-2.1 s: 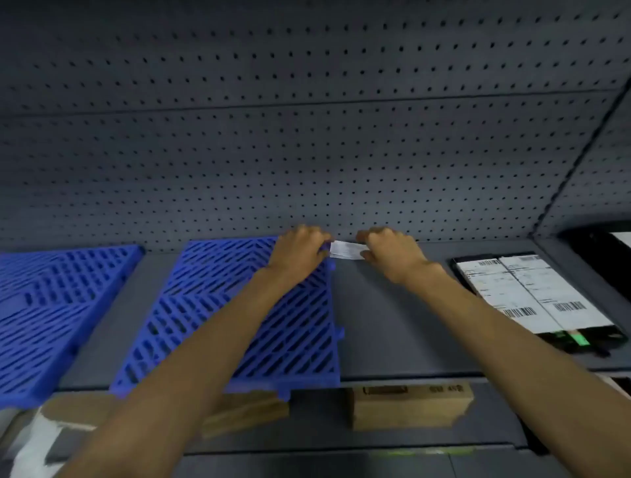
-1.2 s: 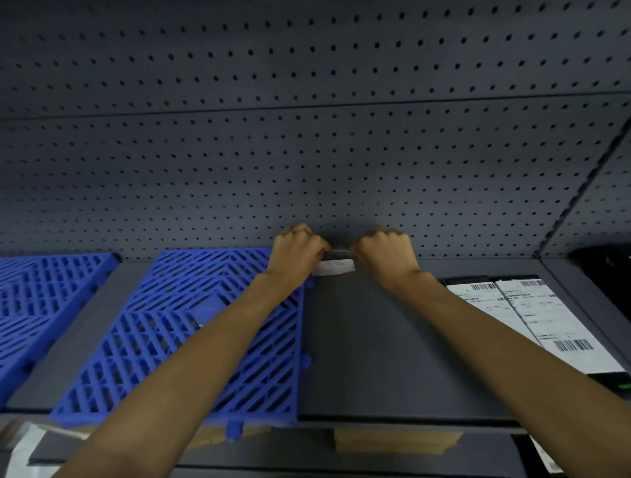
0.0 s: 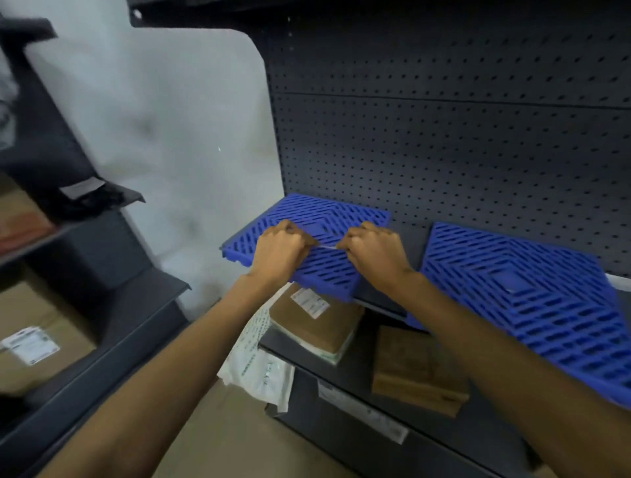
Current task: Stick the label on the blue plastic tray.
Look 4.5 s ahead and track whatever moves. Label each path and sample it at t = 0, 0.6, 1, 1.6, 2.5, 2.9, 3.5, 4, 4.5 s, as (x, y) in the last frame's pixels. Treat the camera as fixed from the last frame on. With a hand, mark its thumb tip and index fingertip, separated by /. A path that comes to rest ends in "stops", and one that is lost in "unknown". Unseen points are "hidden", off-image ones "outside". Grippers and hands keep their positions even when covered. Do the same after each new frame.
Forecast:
white paper label: (327, 246) (276, 260) (286, 263) stops
white paper label: (620, 283) (620, 283) (620, 283) (621, 283) (623, 284) outside (570, 292) (500, 334) (505, 335)
left hand: (306, 242)/(315, 236) (264, 270)/(264, 261) (300, 247)/(304, 229) (509, 252)/(517, 232) outside/(618, 273) outside/(628, 271) (559, 280)/(556, 280) (479, 330)/(476, 328) (478, 351)/(484, 330)
right hand: (349, 243)/(337, 239) (292, 269)/(289, 263) (326, 256)/(326, 244) (611, 275)/(592, 259) outside outside (630, 294)/(610, 291) (551, 347)/(523, 333) (557, 379)/(533, 349)

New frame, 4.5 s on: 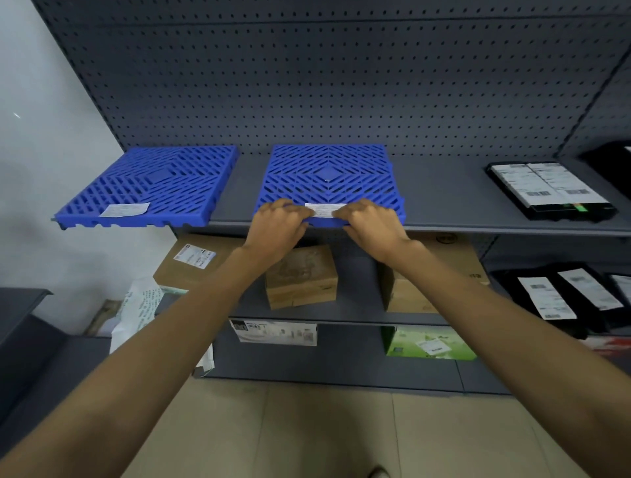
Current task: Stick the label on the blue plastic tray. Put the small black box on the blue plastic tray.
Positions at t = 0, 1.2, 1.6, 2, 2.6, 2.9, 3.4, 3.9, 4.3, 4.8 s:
small black box with label: (527, 187) (527, 187) (525, 184) (508, 180) (452, 144) (375, 148) (175, 169) (123, 152) (130, 157) (108, 163)
small black box with label: (570, 186) (570, 186) (571, 184) (556, 180) (495, 136) (418, 135) (235, 147) (178, 141) (178, 152) (177, 156)
left hand: (304, 223)/(308, 209) (565, 218)/(540, 195) (557, 219)/(541, 196) (543, 202)/(512, 177) (470, 165)/(449, 140) (392, 173)/(370, 151) (192, 199)/(166, 180) (135, 170)/(117, 158) (142, 177)/(129, 162) (162, 169)/(158, 150)
right hand: (351, 222)/(337, 210) (626, 225)/(618, 211) (576, 217)/(581, 195) (559, 205)/(565, 180) (513, 156)/(506, 134) (432, 156)/(423, 132) (244, 169)/(238, 144) (183, 160)/(181, 141) (179, 173)/(180, 156) (208, 172)/(214, 153)

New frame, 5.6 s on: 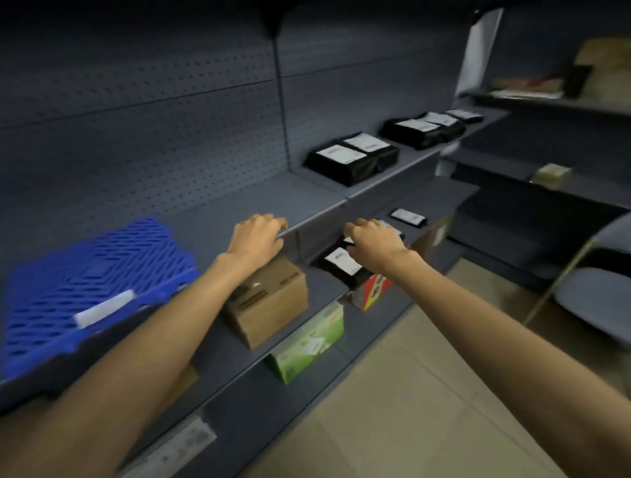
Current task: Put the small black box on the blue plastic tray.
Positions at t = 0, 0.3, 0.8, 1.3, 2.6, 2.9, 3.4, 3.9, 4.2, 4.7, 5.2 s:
small black box with label: hidden hidden (454, 115) (454, 115) (439, 113) (434, 96) (407, 103) (408, 142) (443, 193) (332, 298) (12, 394)
small black box with label: (464, 115) (464, 115) (464, 115) (464, 115) (463, 105) (458, 90) (434, 94) (420, 118) (432, 151) (337, 219) (93, 268)
left hand: (280, 239)/(282, 226) (412, 204)/(412, 194) (478, 163)/(478, 156) (486, 125)/(486, 121) (455, 116)/(439, 112) (451, 100)/(436, 95) (434, 107)/(420, 97) (439, 141)/(431, 134) (475, 187)/(474, 182) (386, 276)/(367, 286) (127, 344)/(44, 378)
right hand: (351, 245)/(349, 229) (487, 214)/(480, 204) (528, 170)/(523, 164) (523, 132)/(522, 128) (458, 117)/(459, 106) (457, 101)/(454, 93) (443, 106)/(431, 97) (437, 132)/(416, 124) (454, 166)/(428, 159) (368, 234)/(333, 226) (140, 286)/(91, 273)

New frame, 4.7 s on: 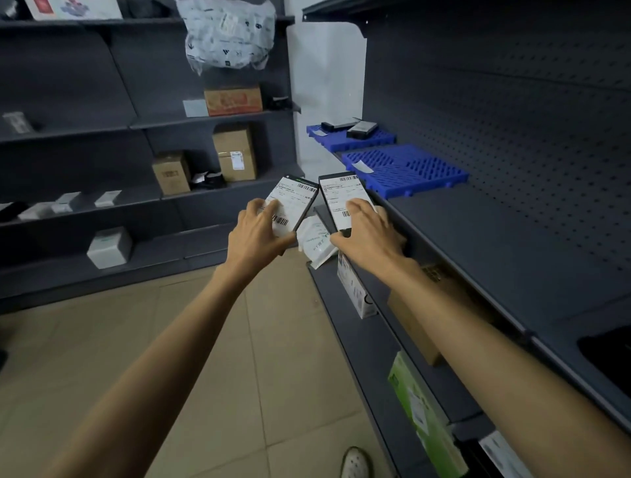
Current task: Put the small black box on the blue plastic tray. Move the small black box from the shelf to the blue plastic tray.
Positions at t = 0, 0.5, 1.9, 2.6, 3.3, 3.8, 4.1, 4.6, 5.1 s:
small black box with label: (290, 204) (300, 137) (347, 117) stops
small black box with label: (346, 199) (340, 132) (364, 118) stops
left hand: (292, 236)/(277, 205) (304, 150)/(293, 134) (349, 115)/(347, 117) (333, 129)/(341, 122) (363, 170)/(378, 165) (357, 333)/(382, 337) outside outside outside
right hand: (335, 230)/(348, 205) (332, 146)/(343, 133) (354, 123)/(363, 115) (348, 132)/(357, 124) (365, 192)/(382, 189) (319, 433)/(345, 455) outside outside outside

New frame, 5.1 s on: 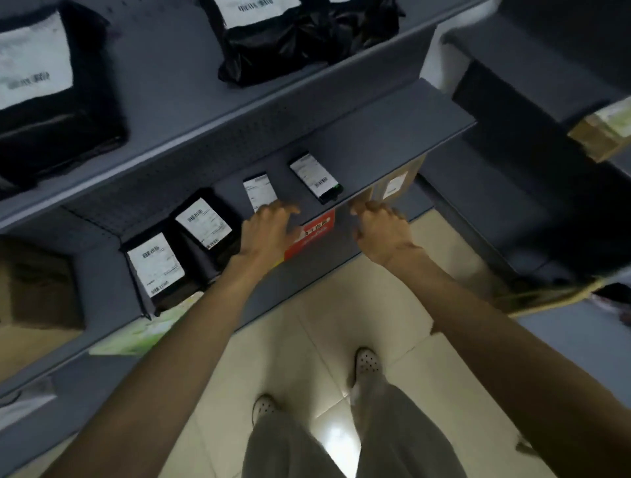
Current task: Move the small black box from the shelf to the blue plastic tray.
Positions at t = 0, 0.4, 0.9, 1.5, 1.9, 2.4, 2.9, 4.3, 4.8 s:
small black box with label: (260, 192) (260, 192) (263, 194) (274, 203) (252, 251) outside hidden hidden hidden
small black box with label: (314, 175) (314, 175) (311, 173) (311, 191) (298, 221) (51, 397) outside hidden hidden
left hand: (301, 224)/(297, 208) (298, 222)/(292, 210) (289, 214)/(269, 198) (296, 226)/(271, 206) (287, 274)/(246, 253) outside unknown
right hand: (358, 227)/(358, 207) (336, 214)/(338, 197) (311, 196)/(326, 171) (318, 214)/(325, 187) (314, 252)/(315, 211) (125, 417)/(86, 345) outside unknown

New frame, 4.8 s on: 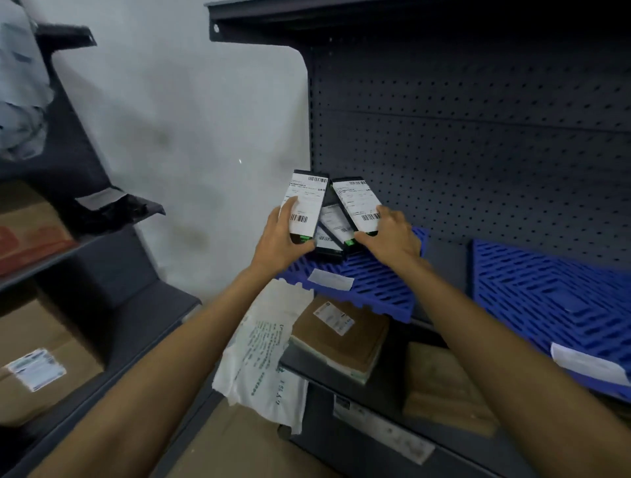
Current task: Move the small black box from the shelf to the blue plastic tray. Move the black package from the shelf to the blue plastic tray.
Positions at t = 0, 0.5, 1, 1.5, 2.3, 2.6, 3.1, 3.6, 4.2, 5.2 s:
small black box with label: (305, 204) (333, 205) (347, 205) (340, 212) stops
small black box with label: (359, 204) (375, 213) (379, 214) (375, 211) stops
left hand: (315, 241)/(293, 198) (336, 232)/(324, 200) (351, 216)/(347, 208) (481, 271)/(489, 246) outside outside outside outside outside outside
right hand: (354, 232)/(381, 207) (353, 225)/(380, 215) (377, 230)/(388, 216) (568, 310)/(572, 293) unknown

